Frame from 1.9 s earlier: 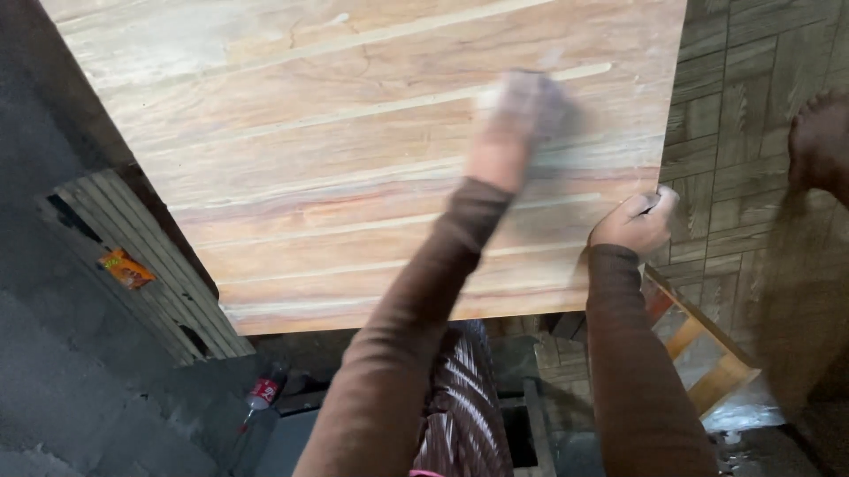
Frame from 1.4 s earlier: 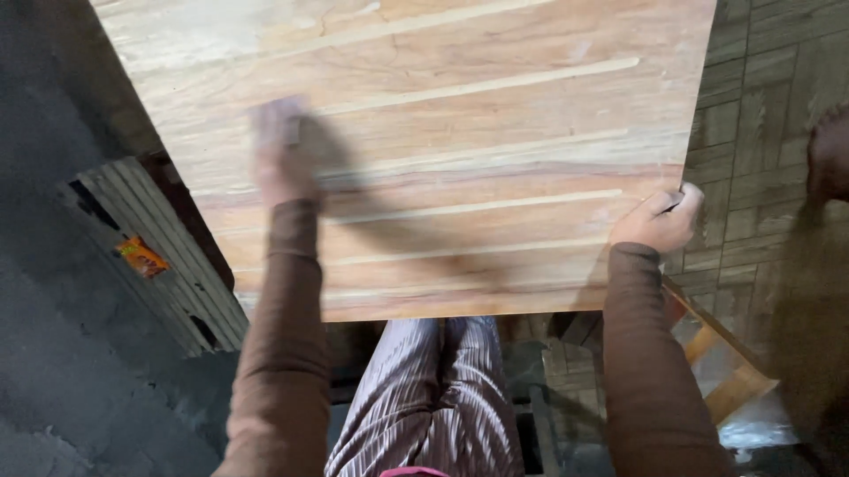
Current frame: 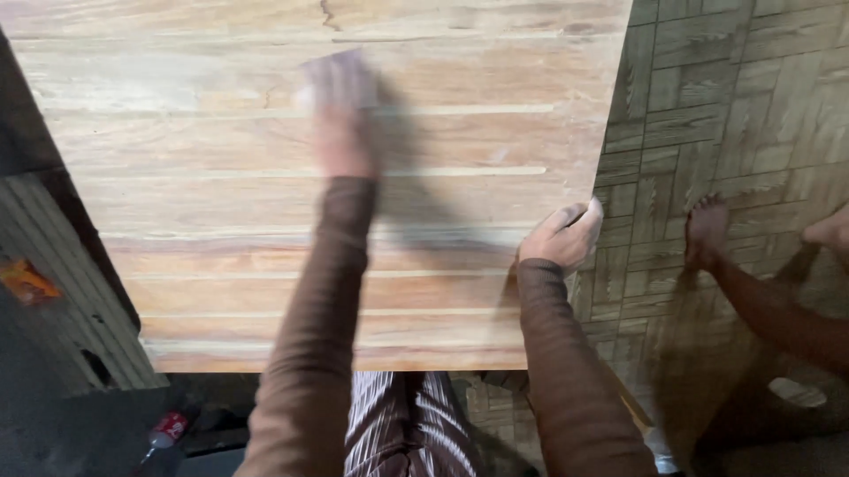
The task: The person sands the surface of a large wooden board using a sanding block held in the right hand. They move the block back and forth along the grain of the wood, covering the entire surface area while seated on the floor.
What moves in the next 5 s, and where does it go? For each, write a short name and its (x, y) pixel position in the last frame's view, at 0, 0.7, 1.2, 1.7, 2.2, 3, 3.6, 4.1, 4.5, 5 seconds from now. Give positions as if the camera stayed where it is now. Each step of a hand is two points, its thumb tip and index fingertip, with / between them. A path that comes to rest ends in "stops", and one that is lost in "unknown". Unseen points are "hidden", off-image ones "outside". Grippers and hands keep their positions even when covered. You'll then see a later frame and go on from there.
purple sandpaper piece: (336, 74) (170, 101) (436, 56) (417, 117) (398, 177) (531, 19) (373, 18) outside outside outside
left hand: (345, 111)/(356, 60) (200, 123)/(187, 92) (446, 81)/(463, 45) (81, 106)/(85, 112) (395, 184)/(404, 172) (179, 116)/(134, 86) (174, 122)/(128, 90) stops
right hand: (581, 206)/(594, 196) (580, 206)/(595, 196) (580, 211)/(593, 199) (575, 210)/(585, 202) (438, 201)/(462, 175) (522, 48)/(528, 17) (375, 49)/(372, 54) (246, 11)/outside outside (147, 6)/outside

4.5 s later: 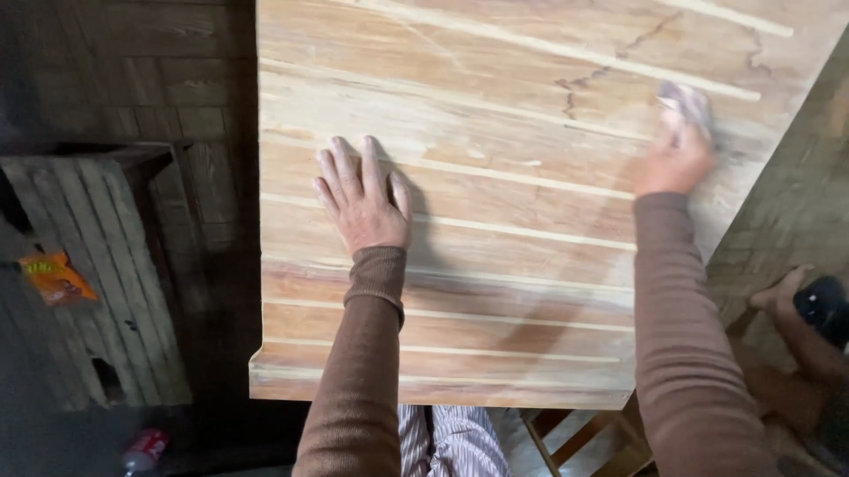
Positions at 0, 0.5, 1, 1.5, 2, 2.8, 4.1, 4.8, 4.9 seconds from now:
purple sandpaper piece: (683, 103) (378, 35) (645, 90) (242, 42) (587, 79) (671, 114) (542, 102) (759, 141) (749, 136)
left hand: (393, 173)/(368, 139) (395, 172)/(365, 138) (395, 174)/(362, 139) (391, 188)/(370, 161) (390, 173)/(360, 139) (391, 176)/(362, 141) stops
right hand: (665, 110)/(667, 91) (398, 62)/(380, 28) (623, 104)/(640, 82) (283, 59)/(245, 30) (566, 95)/(573, 75) (664, 126)/(667, 103) (565, 122)/(552, 98) (757, 148)/(747, 152) (737, 136)/(758, 128)

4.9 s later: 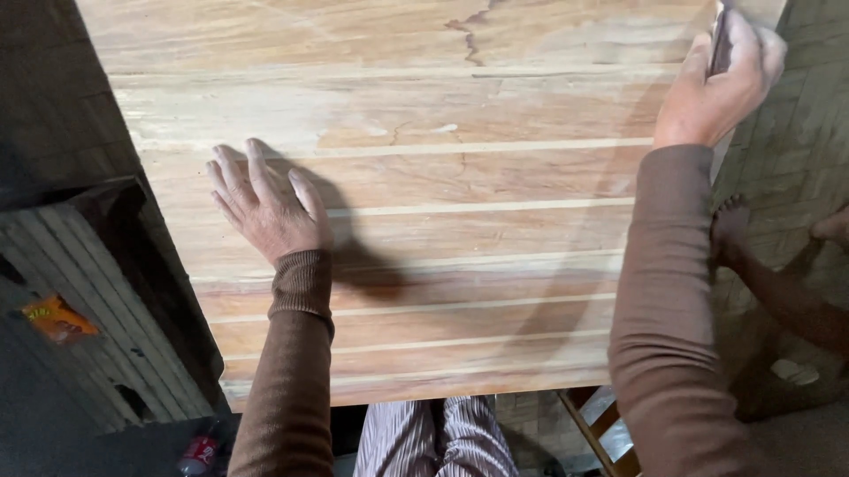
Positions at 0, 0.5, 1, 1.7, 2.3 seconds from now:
purple sandpaper piece: (720, 37) (465, 15) (688, 4) outside (245, 35)
right hand: (705, 41)/(729, 24) (463, 38)/(454, 4) (671, 3)/outside (667, 21)/outside (275, 48)/(239, 23)

